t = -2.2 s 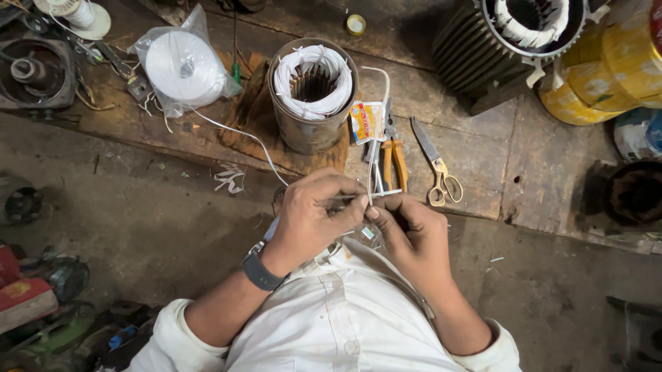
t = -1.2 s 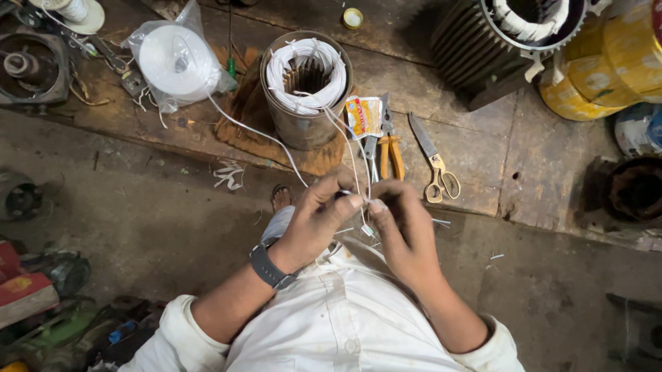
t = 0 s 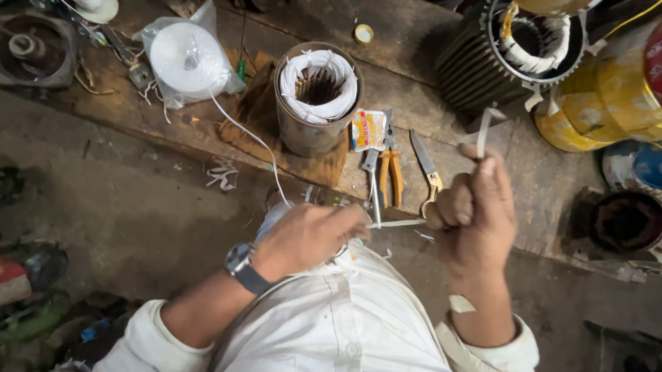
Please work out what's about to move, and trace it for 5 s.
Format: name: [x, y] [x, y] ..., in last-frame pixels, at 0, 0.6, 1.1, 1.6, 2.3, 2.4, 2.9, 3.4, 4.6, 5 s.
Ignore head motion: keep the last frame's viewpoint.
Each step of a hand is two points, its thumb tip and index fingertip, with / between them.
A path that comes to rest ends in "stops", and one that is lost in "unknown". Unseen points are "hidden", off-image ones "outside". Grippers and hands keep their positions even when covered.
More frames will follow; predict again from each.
white binding cord: [403, 223] [365, 166] [379, 108] [299, 84] [320, 101] [321, 110] [331, 109] [366, 72] [359, 34] [355, 34]
left hand: [359, 233]/[360, 224] [359, 175]/[361, 199] [357, 93]/[335, 76] [284, 84]/[292, 67] [293, 102]/[295, 98] [299, 111]/[300, 106] [299, 116]/[300, 109] [296, 99]/[296, 87] [291, 114]/[287, 107] [286, 108]/[286, 99]
right hand: [492, 165]/[464, 154] [389, 164]/[391, 144] [416, 123]/[413, 112] [308, 87]/[312, 61] [324, 108]/[328, 92] [329, 116]/[329, 99] [339, 116]/[329, 105] [379, 39]/[388, 29] [328, 83]/[315, 60] [319, 81]/[306, 63]

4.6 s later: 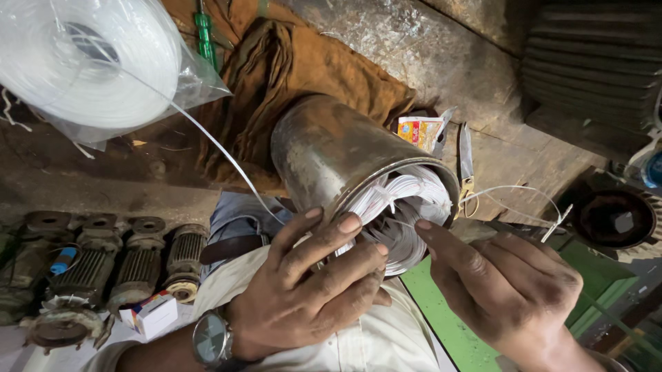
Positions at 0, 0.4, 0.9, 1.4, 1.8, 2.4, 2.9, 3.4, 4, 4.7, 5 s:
white binding cord: [538, 202] [542, 235] [542, 229] [549, 231] [550, 237] [576, 276] [611, 304] [573, 249] [589, 245] [620, 282] [617, 268]
left hand: [377, 301]/[370, 284] [375, 303]/[371, 278] [391, 325]/[363, 293] [392, 354]/[377, 332] [395, 354]/[376, 324] [386, 350]/[362, 323] [394, 348]/[373, 324] [395, 351]/[398, 345] [407, 355]/[410, 350] [425, 326]/[424, 311] [420, 318]/[426, 292]
right hand: [440, 244]/[433, 220] [431, 257]/[417, 228] [400, 240]/[399, 237] [404, 253]/[409, 247] [404, 249]/[414, 247] [401, 260]/[406, 255] [412, 287]/[410, 278] [408, 262]/[405, 257] [426, 265]/[426, 261] [451, 298]/[443, 287] [442, 291]/[434, 281]

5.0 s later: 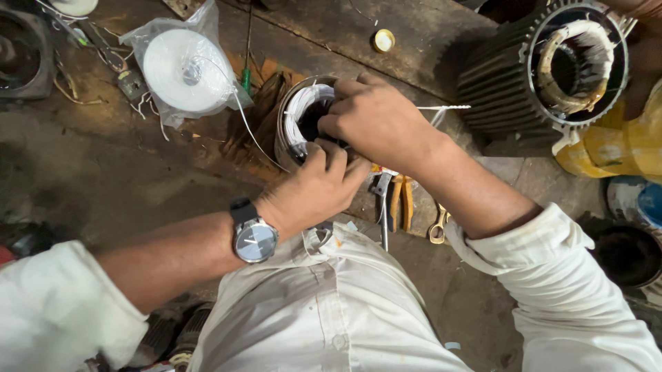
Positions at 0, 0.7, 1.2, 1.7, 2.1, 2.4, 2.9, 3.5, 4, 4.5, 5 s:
white binding cord: [440, 109] [224, 137] [305, 266] [263, 302] [440, 209] [413, 229] outside [397, 230] [328, 171] [327, 162] [256, 125]
left hand: [339, 181]/[340, 156] [307, 193]/[323, 166] [278, 276]/[296, 255] [158, 307]/[143, 316] [284, 234]/[277, 201] [285, 213]/[264, 163] [334, 260]/[346, 242] [330, 230]/[329, 218] [315, 189]/[309, 199] [288, 165]/[283, 141] [287, 179]/[304, 150]
right hand: [343, 141]/[339, 136] [326, 140]/[319, 130] [336, 255]/[324, 257] [313, 262]/[307, 257] [423, 237]/[405, 230] [409, 253]/[391, 245] outside [439, 254]/[434, 241] [352, 215]/[347, 199] [389, 134]/[390, 126] [352, 122]/[346, 106]

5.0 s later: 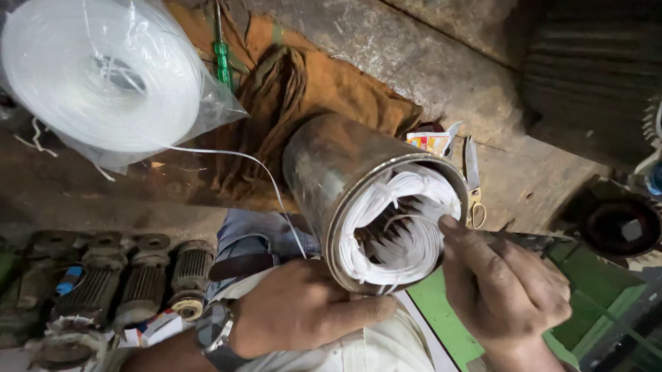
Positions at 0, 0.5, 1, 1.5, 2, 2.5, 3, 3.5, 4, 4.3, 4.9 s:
white binding cord: [290, 222] [291, 218] [286, 223] [381, 305] [426, 334] [454, 365] outside outside outside outside outside
left hand: [358, 319]/[393, 302] [358, 311]/[393, 302] [355, 312]/[392, 301] [368, 367]/[409, 344] [431, 369]/[442, 349] outside outside outside outside outside outside
right hand: [455, 233]/[458, 223] [461, 237]/[463, 223] [443, 243]/[432, 223] [429, 253]/[405, 237] [497, 350]/[470, 321] outside/[484, 368] outside outside outside outside outside

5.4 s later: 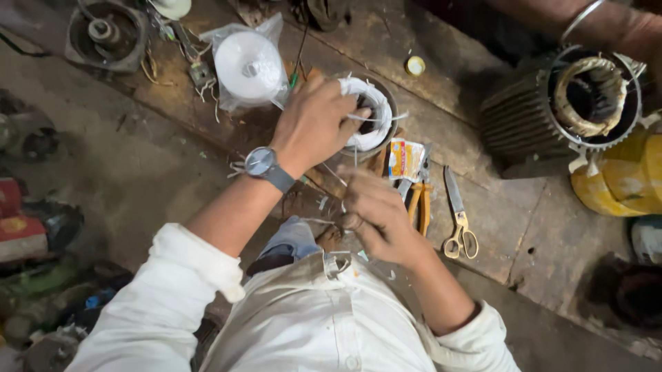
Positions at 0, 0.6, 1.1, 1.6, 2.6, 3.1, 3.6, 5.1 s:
gold-handled scissors: [460, 219] [460, 219] [460, 219] [460, 219] [460, 219] [460, 219] [460, 219] [403, 224]
white binding cord: [355, 155] [362, 172] [374, 162] [330, 133] [366, 115] [321, 119] [275, 89] hidden
left hand: [368, 112]/[351, 107] [363, 99]/[362, 101] [372, 82]/[354, 76] [305, 151]/[288, 109] [331, 156]/[329, 151] [282, 105]/[281, 110] [201, 59]/[161, 77] unknown
right hand: [335, 214]/[339, 209] [352, 225]/[354, 226] [357, 231]/[365, 225] [374, 209]/[381, 193] [349, 140]/[369, 89] [389, 147]/[389, 134] [402, 128]/[406, 124] [453, 268]/[474, 245]

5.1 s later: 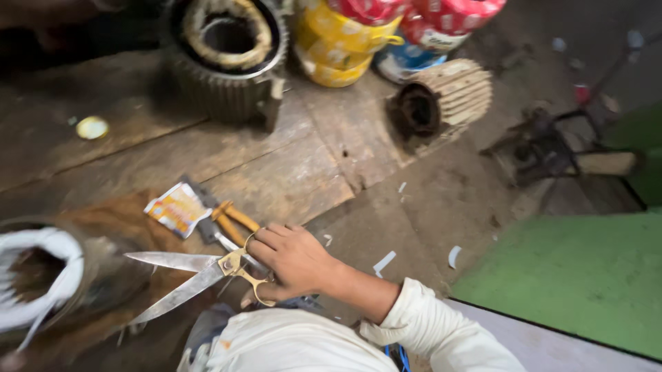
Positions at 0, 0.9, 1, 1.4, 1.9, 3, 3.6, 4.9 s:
gold-handled scissors: [230, 263] [153, 253] [176, 253] [283, 191] [278, 186] stops
right hand: [263, 284]/[257, 250] [165, 301]/[159, 279] [181, 290]/[178, 274] [282, 222]/[283, 206] [68, 361]/[60, 354] [7, 319]/[9, 309] outside outside

